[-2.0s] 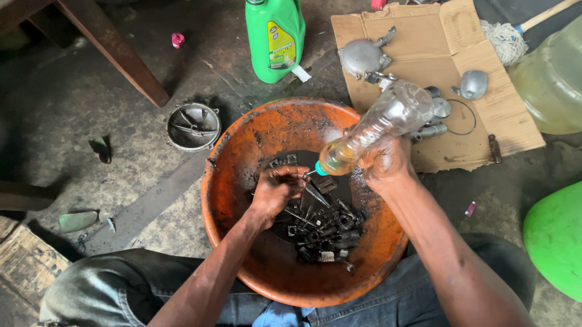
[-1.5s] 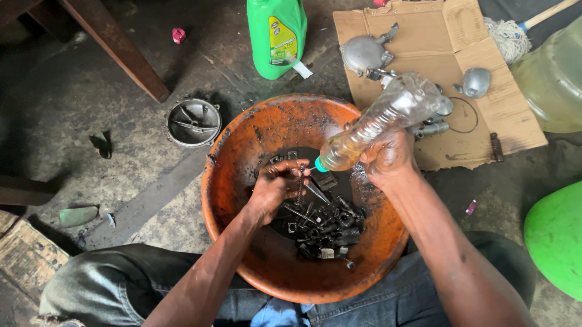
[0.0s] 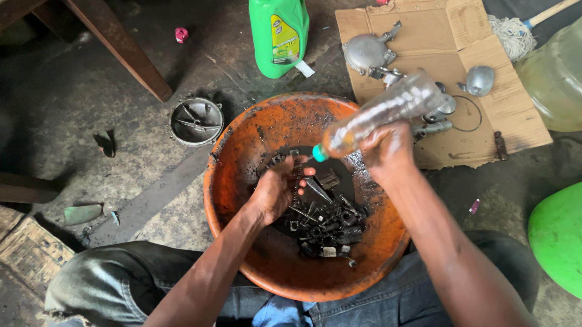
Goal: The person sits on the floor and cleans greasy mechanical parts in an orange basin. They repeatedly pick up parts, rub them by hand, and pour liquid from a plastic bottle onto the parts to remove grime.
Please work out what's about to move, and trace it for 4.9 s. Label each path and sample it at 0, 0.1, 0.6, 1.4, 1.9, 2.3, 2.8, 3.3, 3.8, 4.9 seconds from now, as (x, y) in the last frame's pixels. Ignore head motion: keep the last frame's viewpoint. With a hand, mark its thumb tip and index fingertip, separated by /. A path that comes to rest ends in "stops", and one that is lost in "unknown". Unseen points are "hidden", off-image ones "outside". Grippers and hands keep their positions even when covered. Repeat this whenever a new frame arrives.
clear plastic bottle with teal cap: (382, 114) (378, 114) (370, 89) (346, 71) stops
thin metal coil spring: (296, 184) (297, 180) (299, 181) (301, 181) (350, 189) (395, 195) (446, 154) (480, 126) (454, 144) (454, 144)
left hand: (293, 165)/(308, 159) (300, 165)/(309, 156) (284, 170)/(288, 162) (290, 170)/(282, 153) (277, 156)/(276, 157) (285, 167)/(284, 167) (291, 172)/(290, 172) (302, 170)/(300, 170) (313, 171)/(311, 168) (297, 215)/(307, 198)
right hand: (370, 131)/(372, 123) (374, 124)/(375, 116) (386, 79)/(366, 83) (320, 174)/(318, 178) (392, 181)/(394, 183) (411, 169)/(406, 171) (414, 182)/(416, 185) (481, 132)/(480, 136) (477, 145)/(475, 148) (339, 185)/(334, 163)

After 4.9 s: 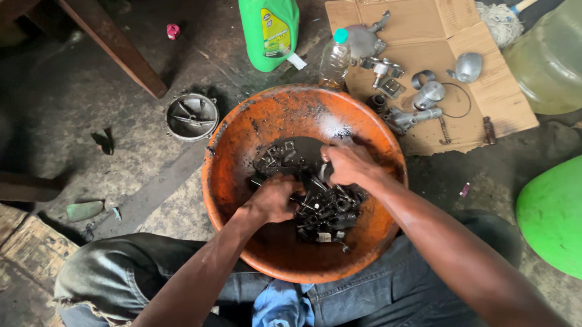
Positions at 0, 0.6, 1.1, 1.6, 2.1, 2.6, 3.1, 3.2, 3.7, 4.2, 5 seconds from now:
rectangular metal block part: (326, 172) (329, 164) (324, 185) (324, 185) (324, 185) (324, 185) (324, 185) (324, 185) (324, 185) (324, 185) (324, 168)
small flat grey strip: hidden hidden hidden hidden (305, 161) (313, 161) (295, 159) (297, 162) (324, 150) hidden hidden
left hand: (293, 209)/(302, 192) (286, 193)/(294, 186) (283, 182)/(285, 176) (279, 183)/(281, 177) (293, 168)/(284, 158) (274, 155)/(278, 154) (273, 154)/(280, 160) (279, 156)/(286, 162) (273, 160)/(271, 153) (277, 163)/(277, 159) (274, 167)/(276, 159)
right hand: (334, 178)/(328, 156) (340, 176)/(334, 175) (349, 223)/(348, 219) (312, 158)/(311, 149) (321, 166)/(310, 161) (324, 169)/(322, 170) (326, 163)/(322, 160) (315, 165)/(310, 162) (348, 147)/(345, 141) (386, 169)/(373, 177) (330, 172)/(316, 166)

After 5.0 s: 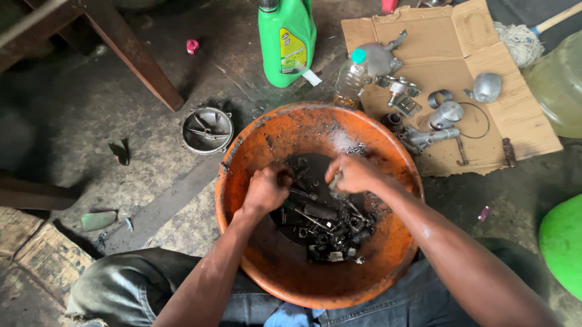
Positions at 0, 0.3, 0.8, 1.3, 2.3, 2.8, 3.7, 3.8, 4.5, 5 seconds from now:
rectangular metal block part: (336, 184) (331, 178) (338, 179) (322, 177) (331, 180) (294, 197) (307, 178) (306, 180) (302, 187) (339, 167)
left hand: (286, 180)/(287, 172) (295, 191)/(288, 179) (294, 180)/(285, 173) (297, 190)/(302, 174) (283, 171)/(295, 168) (294, 182)/(307, 176) (289, 169)/(298, 169) (290, 175)/(304, 171) (293, 179)/(306, 176) (290, 176)/(296, 174)
right hand: (341, 187)/(327, 180) (343, 181)/(325, 161) (343, 184)/(329, 155) (327, 184)/(314, 171) (332, 184)/(325, 172) (308, 191)/(291, 181) (324, 182)/(304, 172) (314, 191)/(294, 182) (309, 193)/(296, 187) (344, 177)/(330, 166)

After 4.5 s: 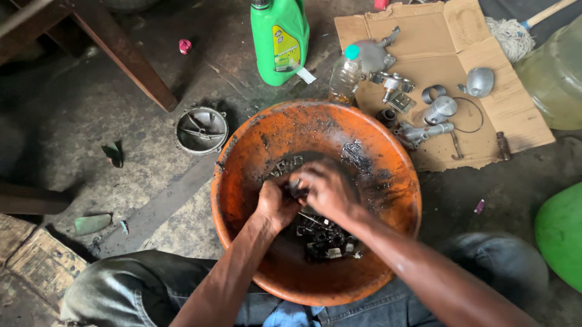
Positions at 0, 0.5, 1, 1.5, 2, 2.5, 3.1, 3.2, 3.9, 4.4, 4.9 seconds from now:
rectangular metal block part: (297, 185) (328, 164) (311, 178) (305, 181) (308, 182) (312, 179) (309, 169) (299, 183) (330, 178) (298, 190) (313, 173)
left hand: (290, 178)/(302, 175) (286, 174)/(292, 173) (297, 185)/(305, 173) (295, 181)/(303, 174) (292, 183)/(301, 176) (296, 179)/(301, 177) (291, 173)/(300, 172) (293, 175)/(299, 172) (290, 173)/(297, 168) (287, 173)/(293, 172) (293, 173)/(290, 168)
right hand: (305, 192)/(293, 186) (341, 174)/(327, 164) (328, 180)/(311, 171) (328, 179)/(307, 168) (327, 182)/(308, 176) (334, 178)/(316, 168) (324, 176)/(310, 167) (328, 178)/(309, 168) (341, 175)/(333, 170) (323, 178)/(306, 174) (315, 176)/(317, 175)

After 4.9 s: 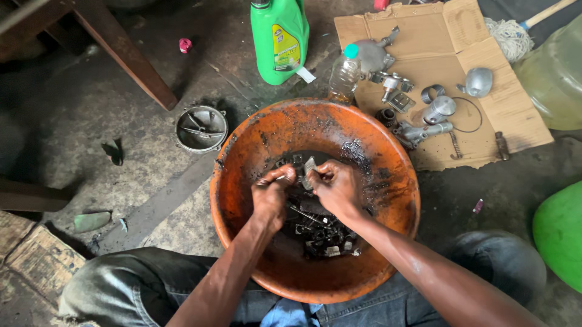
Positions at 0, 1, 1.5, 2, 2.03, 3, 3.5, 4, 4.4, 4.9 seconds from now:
rectangular metal block part: (309, 173) (303, 179) (323, 166) (292, 193) (293, 195) (334, 170) (304, 185) (326, 169) (333, 175) (307, 186)
left hand: (290, 173)/(287, 168) (286, 171)/(285, 166) (278, 165)/(286, 167) (284, 178)/(291, 166) (285, 178)/(291, 166) (307, 183)/(304, 176) (292, 196)/(299, 181) (286, 177)/(293, 170) (277, 181)/(286, 173) (284, 178)/(287, 168)
right hand: (312, 176)/(313, 175) (312, 175)/(314, 173) (328, 170)/(328, 160) (310, 191)/(290, 186) (312, 189)/(292, 186) (348, 180)/(334, 164) (322, 183)/(302, 179) (339, 169)/(328, 157) (346, 181)/(337, 175) (313, 188)/(300, 179)

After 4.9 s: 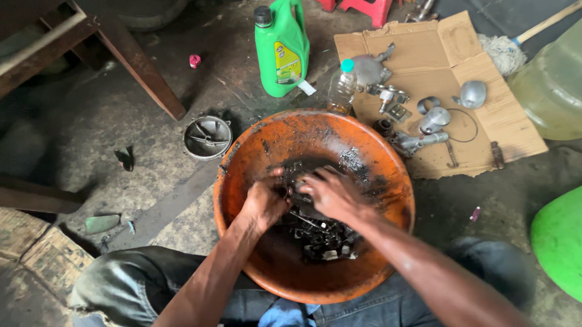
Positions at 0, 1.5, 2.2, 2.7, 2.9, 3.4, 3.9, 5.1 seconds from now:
rectangular metal block part: (301, 187) (332, 188) (313, 173) (310, 169) (296, 184) (291, 188) (302, 179) (294, 185)
left hand: (280, 180)/(283, 171) (286, 206)/(286, 201) (295, 200)/(298, 175) (299, 199)/(300, 182) (290, 196)/(296, 190) (285, 197)/(295, 193) stops
right hand: (307, 189)/(294, 180) (333, 195)/(331, 175) (316, 174)/(309, 163) (313, 170)/(306, 155) (308, 187)/(294, 176) stops

